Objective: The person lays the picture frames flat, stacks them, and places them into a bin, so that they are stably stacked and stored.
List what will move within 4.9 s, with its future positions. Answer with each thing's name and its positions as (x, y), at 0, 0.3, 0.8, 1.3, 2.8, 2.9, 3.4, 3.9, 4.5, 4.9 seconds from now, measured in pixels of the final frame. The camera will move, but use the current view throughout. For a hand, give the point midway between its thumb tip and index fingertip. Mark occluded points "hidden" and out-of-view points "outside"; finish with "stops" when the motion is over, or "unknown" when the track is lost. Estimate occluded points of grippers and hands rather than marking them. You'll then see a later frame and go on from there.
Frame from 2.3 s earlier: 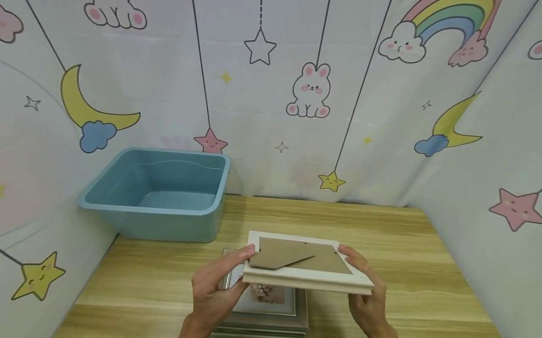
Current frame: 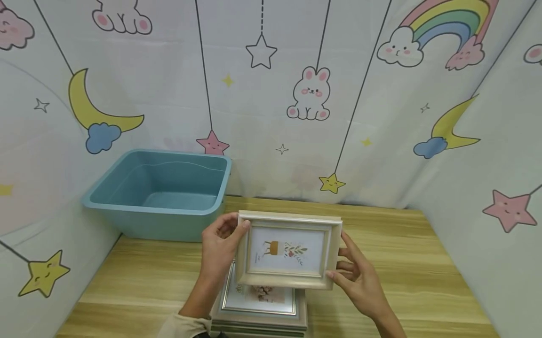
cream picture frame with deer print: (288, 250) (287, 251) (282, 267) (271, 276) (263, 285) stops
left hand: (242, 218) (240, 222) (236, 249) (226, 256) (219, 269) stops
right hand: (328, 250) (328, 251) (322, 262) (309, 270) (299, 276) (299, 276) (299, 277) (296, 267) (265, 286) (268, 288)

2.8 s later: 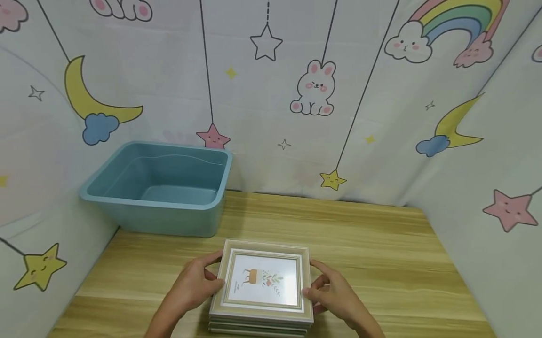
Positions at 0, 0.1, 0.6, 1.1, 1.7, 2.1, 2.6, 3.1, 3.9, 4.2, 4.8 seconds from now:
blue plastic bin: (163, 188) (163, 188) (163, 188) (163, 188) (163, 188) (163, 188) (163, 188) (163, 188) (163, 188) (165, 189) (174, 191)
left hand: (220, 265) (220, 265) (221, 265) (221, 265) (220, 266) (221, 266) (221, 266) (205, 250) (138, 206) (133, 204) (145, 206)
right hand: (300, 272) (300, 273) (300, 273) (297, 264) (267, 283) stops

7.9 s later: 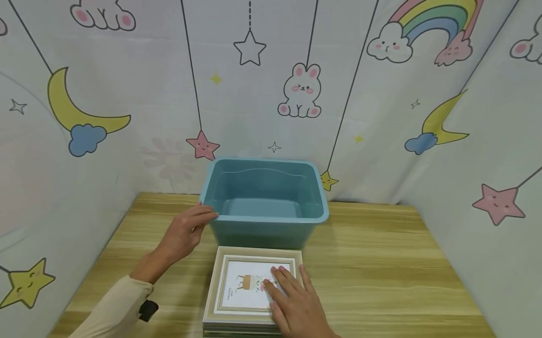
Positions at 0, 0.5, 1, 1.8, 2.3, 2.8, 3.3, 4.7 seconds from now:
left hand: (209, 217) (210, 220) (195, 225) (210, 269) stops
right hand: (263, 288) (263, 288) (264, 286) (295, 275) (292, 276) (293, 275) (298, 271) (301, 267)

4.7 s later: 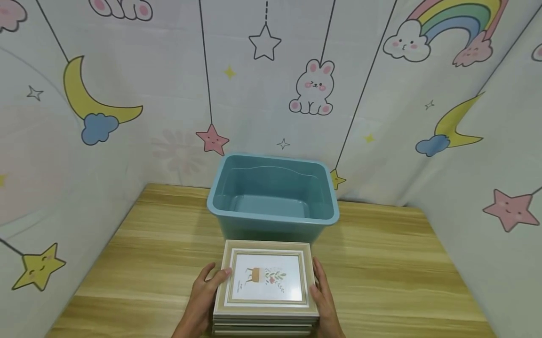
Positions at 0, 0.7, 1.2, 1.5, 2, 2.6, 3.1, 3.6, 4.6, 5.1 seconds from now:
cream picture frame with deer print: (267, 278) (267, 278) (263, 277) (265, 275) (265, 278) (265, 280) (268, 278) (270, 268) (283, 218) (285, 180)
stack of picture frames: (264, 326) (264, 325) (263, 325) (264, 323) (264, 325) (265, 326) (268, 325) (271, 323) (281, 288) (282, 246)
left hand: (217, 262) (218, 263) (215, 258) (217, 252) (226, 264) (228, 276) (229, 273) (224, 262) (228, 210) (234, 171)
right hand: (307, 265) (306, 267) (305, 267) (305, 268) (300, 270) (297, 274) (305, 270) (315, 259) (335, 210) (334, 175)

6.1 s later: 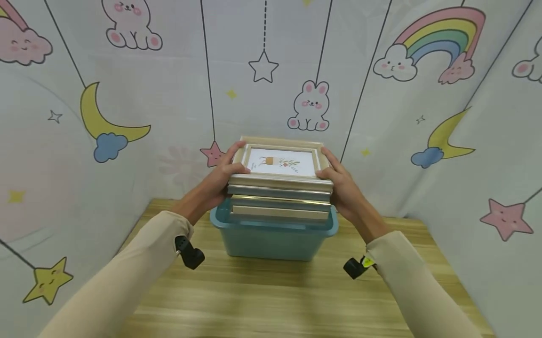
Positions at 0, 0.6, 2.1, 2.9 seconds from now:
cream picture frame with deer print: (281, 162) (278, 173) (275, 187) (276, 190)
stack of picture frames: (280, 202) (277, 208) (274, 213) (275, 215)
left hand: (244, 156) (245, 167) (245, 179) (246, 182)
right hand: (315, 159) (306, 171) (301, 184) (298, 186)

